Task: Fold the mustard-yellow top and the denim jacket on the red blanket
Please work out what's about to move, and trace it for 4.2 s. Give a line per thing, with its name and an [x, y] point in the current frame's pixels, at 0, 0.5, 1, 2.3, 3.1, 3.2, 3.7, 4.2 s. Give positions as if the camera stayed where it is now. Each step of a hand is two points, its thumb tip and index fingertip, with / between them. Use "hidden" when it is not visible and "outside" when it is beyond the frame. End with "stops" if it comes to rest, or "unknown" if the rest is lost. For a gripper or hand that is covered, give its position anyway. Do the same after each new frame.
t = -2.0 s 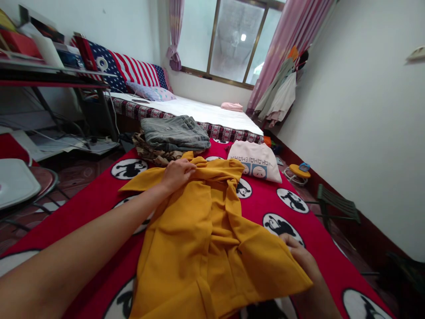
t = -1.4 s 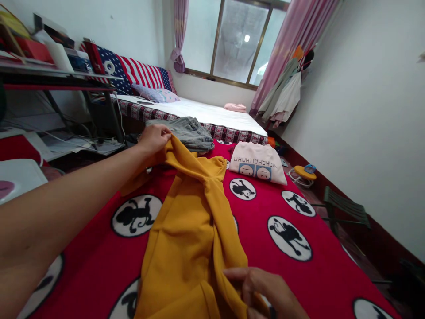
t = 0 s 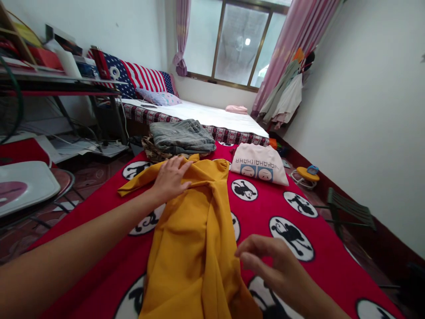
mustard-yellow top: [193, 237] [197, 241] [206, 234] [205, 223] [216, 211] [217, 211] [215, 211] [203, 246]
left hand: [190, 182]/[191, 165] [225, 177]/[227, 178] [203, 192]/[201, 176] [185, 151]/[192, 143] [127, 248]/[123, 260] [122, 240]/[119, 255] unknown
right hand: [240, 260]/[239, 266] [208, 198]/[216, 179] [257, 200]/[259, 189] [257, 165]/[258, 158] [265, 228]/[257, 232] [269, 229]/[262, 233] [271, 237]/[263, 232] [297, 316]/[276, 314]

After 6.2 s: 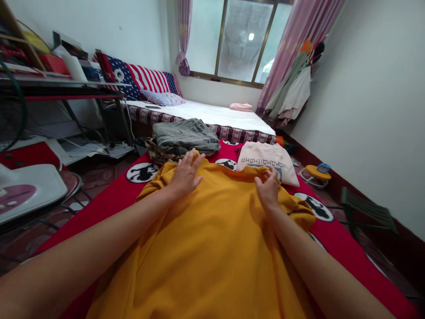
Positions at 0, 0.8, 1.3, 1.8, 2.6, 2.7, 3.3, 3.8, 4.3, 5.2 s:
left hand: [199, 179]/[201, 161] [169, 164]/[180, 148] [171, 150]/[177, 148] [163, 144]/[169, 143] [178, 166]/[182, 163] [177, 170]/[176, 169] [200, 176]/[200, 174] [209, 184]/[204, 173] unknown
right hand: [253, 178]/[262, 165] [239, 192]/[240, 183] [239, 192]/[241, 184] [240, 193]/[241, 184] [240, 192]/[241, 183] [240, 192]/[241, 184] [240, 192]/[241, 182] [246, 190]/[251, 182] [233, 189]/[237, 180] [257, 186]/[275, 177]

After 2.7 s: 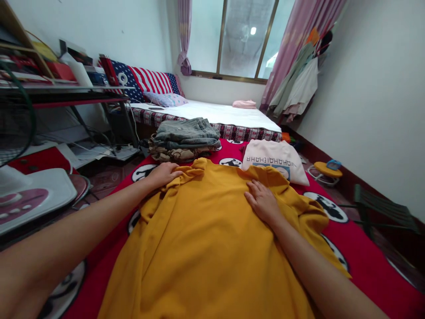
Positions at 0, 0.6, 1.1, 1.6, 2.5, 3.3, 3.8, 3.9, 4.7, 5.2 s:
mustard-yellow top: [214, 239] [213, 241] [219, 241] [219, 241] [217, 237] [220, 234] [221, 221] [222, 221] [221, 228] [225, 250]
left hand: [181, 171]/[180, 170] [204, 177]/[204, 175] [214, 185]/[208, 173] unknown
right hand: [246, 192]/[247, 184] [246, 192]/[247, 183] [252, 190]/[257, 182] [238, 190]/[242, 180] [263, 186]/[282, 176] [265, 182]/[273, 177] [261, 169]/[266, 162] [259, 171]/[266, 161] [241, 181]/[244, 171] [260, 235]/[255, 212]

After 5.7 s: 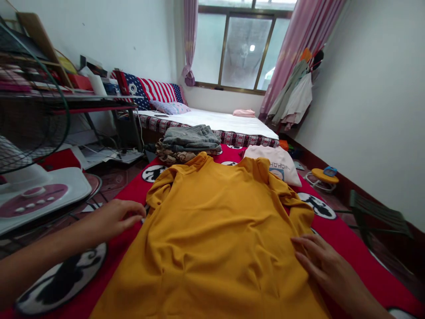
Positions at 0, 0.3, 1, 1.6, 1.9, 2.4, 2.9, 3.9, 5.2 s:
mustard-yellow top: [219, 232] [217, 233] [219, 230] [217, 228] [216, 227] [220, 227] [213, 231] [214, 238] [231, 241]
left hand: [143, 224]/[143, 227] [163, 214]/[158, 193] unknown
right hand: [295, 251]/[289, 242] [285, 244]/[280, 235] [284, 245]/[278, 237] [286, 243]/[279, 234] [278, 188]/[280, 180] [271, 191]/[280, 183] [220, 203]/[222, 189] [246, 190]/[245, 184] [236, 166]/[234, 167]

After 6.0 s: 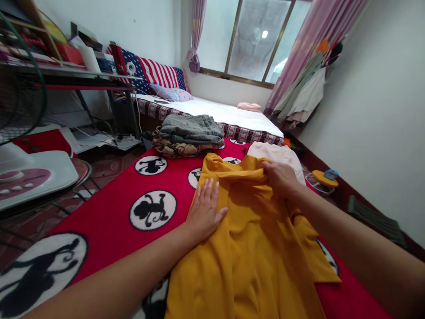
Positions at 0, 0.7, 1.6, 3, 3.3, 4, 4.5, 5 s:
mustard-yellow top: [242, 237] [242, 223] [240, 223] [251, 239] [250, 230] [252, 238] [251, 240] [252, 241]
left hand: [225, 207]/[219, 184] [231, 213]/[224, 194] [233, 220]/[233, 197] [248, 247]/[249, 222] [251, 256]/[248, 214] [252, 251]/[245, 218] [232, 221]/[239, 211] [231, 220]/[240, 211]
right hand: [266, 180]/[263, 176] [225, 160]/[226, 162] [221, 163]/[222, 159] [236, 174]/[230, 168] [203, 175]/[208, 164] [289, 190]/[290, 189] [281, 233]/[276, 222] unknown

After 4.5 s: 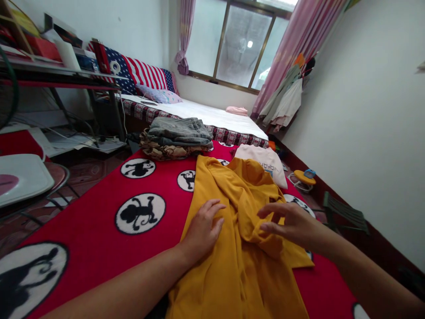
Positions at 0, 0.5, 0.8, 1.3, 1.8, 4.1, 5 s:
left hand: [220, 218]/[227, 208] [219, 217]/[228, 209] [219, 209]/[220, 197] [216, 205]/[222, 204] [225, 216]/[221, 201] [225, 168]/[224, 175] [220, 168]/[217, 166]

